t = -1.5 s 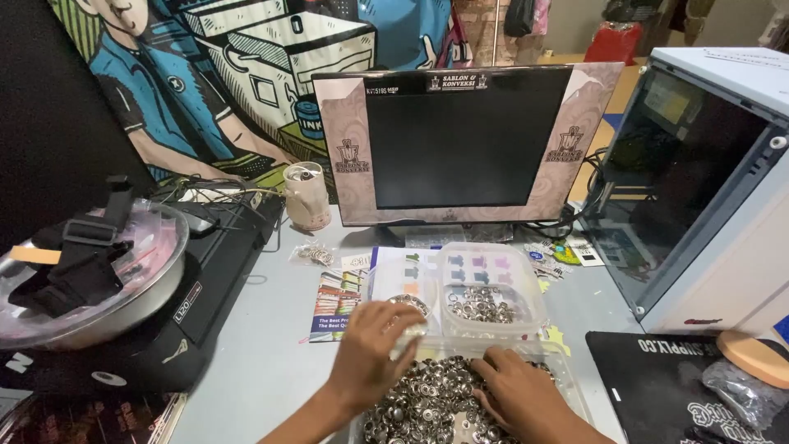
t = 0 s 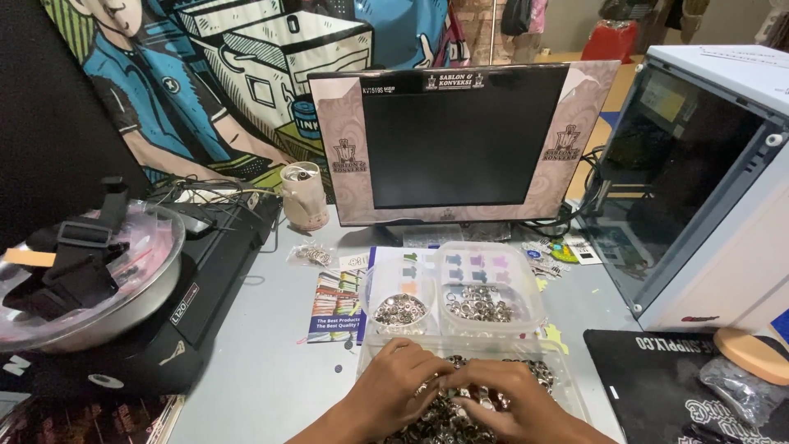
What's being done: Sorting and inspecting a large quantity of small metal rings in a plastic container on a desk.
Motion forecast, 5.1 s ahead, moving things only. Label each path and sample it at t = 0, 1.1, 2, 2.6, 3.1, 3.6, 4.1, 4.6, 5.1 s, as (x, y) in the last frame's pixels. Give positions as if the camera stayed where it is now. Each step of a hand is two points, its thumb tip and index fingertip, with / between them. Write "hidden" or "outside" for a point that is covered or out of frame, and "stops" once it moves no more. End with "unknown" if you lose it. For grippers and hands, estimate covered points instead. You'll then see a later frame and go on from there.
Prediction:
right hand: (450, 404)/(438, 390) (465, 387)/(455, 375) (478, 424)/(471, 409) (446, 439)/(443, 432) (459, 413)/(448, 412) (450, 409)/(443, 407) (448, 415)/(439, 409) (454, 406)/(455, 394) (463, 397)/(454, 393)

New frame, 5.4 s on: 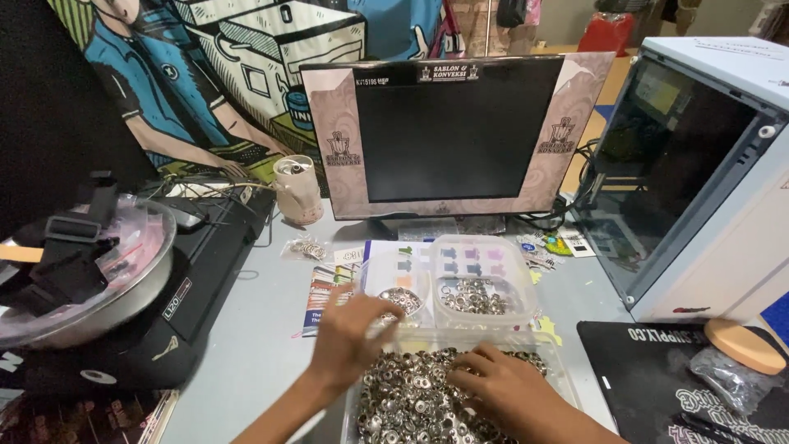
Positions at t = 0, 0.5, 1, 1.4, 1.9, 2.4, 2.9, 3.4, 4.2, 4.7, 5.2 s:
left hand: (401, 322)/(404, 315) (444, 428)/(438, 359) outside/(410, 419) outside/(441, 399) (435, 372)/(440, 351) (440, 376)/(441, 359) (447, 381)/(447, 369) (444, 368)/(442, 356) (441, 443)/(451, 427) (438, 432)/(450, 415) (450, 374)/(450, 358)
right hand: (467, 402)/(447, 379) (490, 420)/(491, 396) outside/(475, 416) (452, 437)/(436, 396) (459, 361)/(448, 347) (460, 372)/(450, 353) (459, 373)/(452, 355) (466, 372)/(448, 364) (459, 428)/(487, 434) (460, 424)/(449, 429) (458, 369)/(456, 384)

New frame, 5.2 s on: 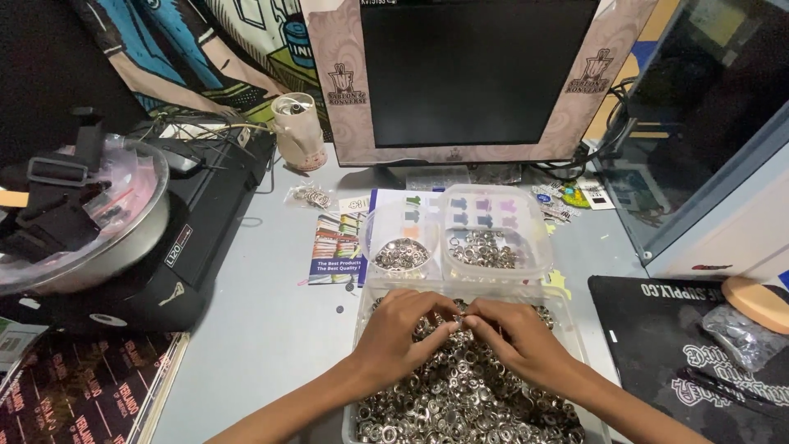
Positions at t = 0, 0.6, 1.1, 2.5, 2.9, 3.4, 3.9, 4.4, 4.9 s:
small metal ring: (461, 321) (476, 306) (484, 283) hidden hidden hidden hidden hidden hidden
left hand: (459, 327)/(459, 311) (452, 319)/(449, 314) (455, 326)/(451, 320) (449, 357)/(451, 342) (445, 357)/(447, 349) (444, 358)/(448, 347) (435, 337)/(444, 328) (437, 344)/(444, 329) (441, 342)/(445, 328)
right hand: (467, 322)/(464, 336) (479, 314)/(472, 302) (494, 299)/(479, 282) (483, 308)/(486, 252) (475, 312)/(488, 250) (475, 337)/(468, 317) (470, 322)/(462, 313) (476, 346)/(471, 342) (468, 339)/(461, 333)

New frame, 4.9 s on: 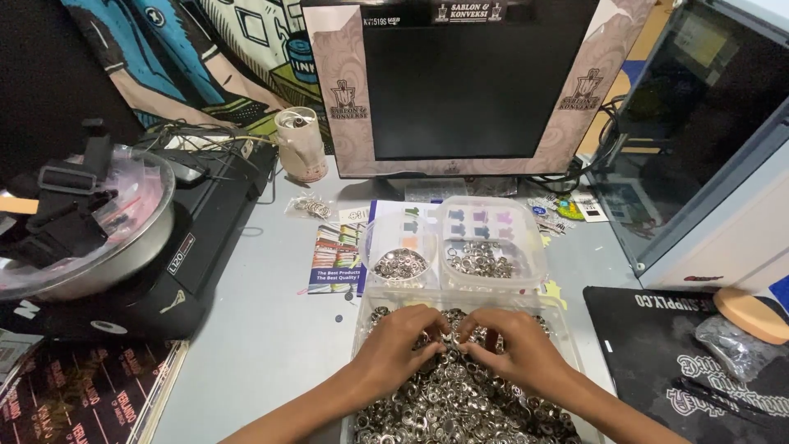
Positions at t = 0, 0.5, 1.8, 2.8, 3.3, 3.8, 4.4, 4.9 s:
left hand: (439, 350)/(444, 336) (448, 346)/(449, 330) (455, 343)/(453, 326) (455, 359)/(457, 340) (456, 407)/(455, 324) (413, 431)/(437, 402) (397, 346)/(412, 327) (428, 342)/(437, 333)
right hand: (466, 347)/(459, 341) (460, 338)/(455, 318) (462, 350)/(458, 340) (499, 293)/(490, 261) (465, 390)/(447, 340) (500, 442)/(492, 426) (493, 358)/(476, 346) (460, 355)/(459, 349)

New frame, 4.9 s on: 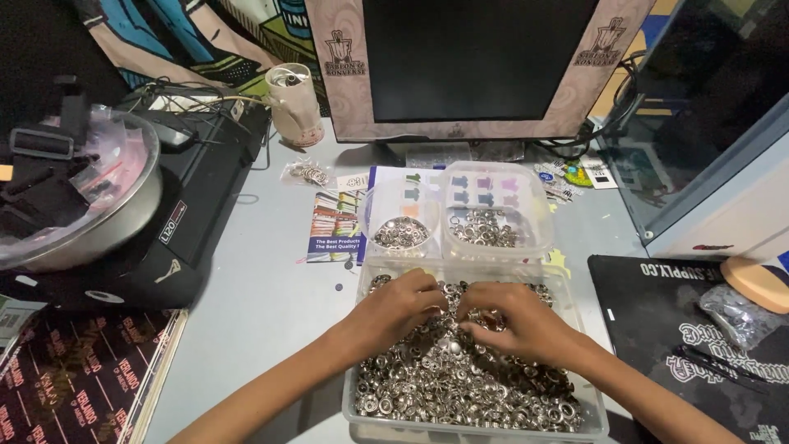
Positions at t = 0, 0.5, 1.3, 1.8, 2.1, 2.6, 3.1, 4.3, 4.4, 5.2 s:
small metal ring: hidden hidden hidden hidden (454, 323) (453, 321) (481, 261) hidden hidden hidden
small metal ring: hidden hidden hidden hidden hidden hidden hidden hidden (444, 315) (458, 303)
left hand: (430, 314)/(439, 305) (420, 324)/(442, 308) (442, 341)/(441, 324) (445, 337)/(447, 321) (446, 335)/(450, 321) (449, 326)/(454, 312) (437, 337)/(444, 317) (432, 322)/(435, 313) (435, 323)/(436, 313) (451, 308)/(450, 299)
right hand: (463, 328)/(461, 321) (480, 293)/(468, 286) (476, 343)/(469, 334) (475, 344)/(467, 332) (475, 348)/(464, 322) (461, 331)/(441, 294) (479, 269)/(476, 259) (466, 317)/(462, 309) (451, 321)/(449, 314) (463, 311)/(455, 301)

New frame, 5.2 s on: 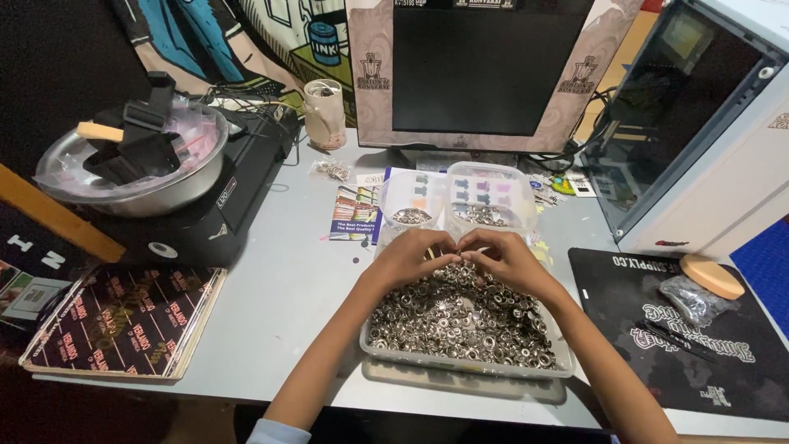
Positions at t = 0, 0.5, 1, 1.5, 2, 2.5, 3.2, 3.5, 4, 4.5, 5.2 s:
left hand: (454, 260)/(454, 254) (456, 255)/(457, 251) (459, 263)/(459, 250) (455, 258)/(458, 245) (419, 210)/(411, 192) (458, 254)/(460, 249) (407, 199)/(409, 192) (437, 223)/(441, 217) (455, 267)/(459, 255) (445, 292)/(449, 275) (442, 289)/(447, 278)
right hand: (464, 259)/(458, 253) (469, 254)/(459, 248) (467, 256)/(461, 254) (467, 258)/(461, 250) (466, 253)/(455, 249) (464, 260)/(463, 256) (475, 279)/(465, 275) (478, 285)/(467, 281) (465, 275)/(457, 268) (472, 257)/(467, 249) (489, 233)/(490, 201)

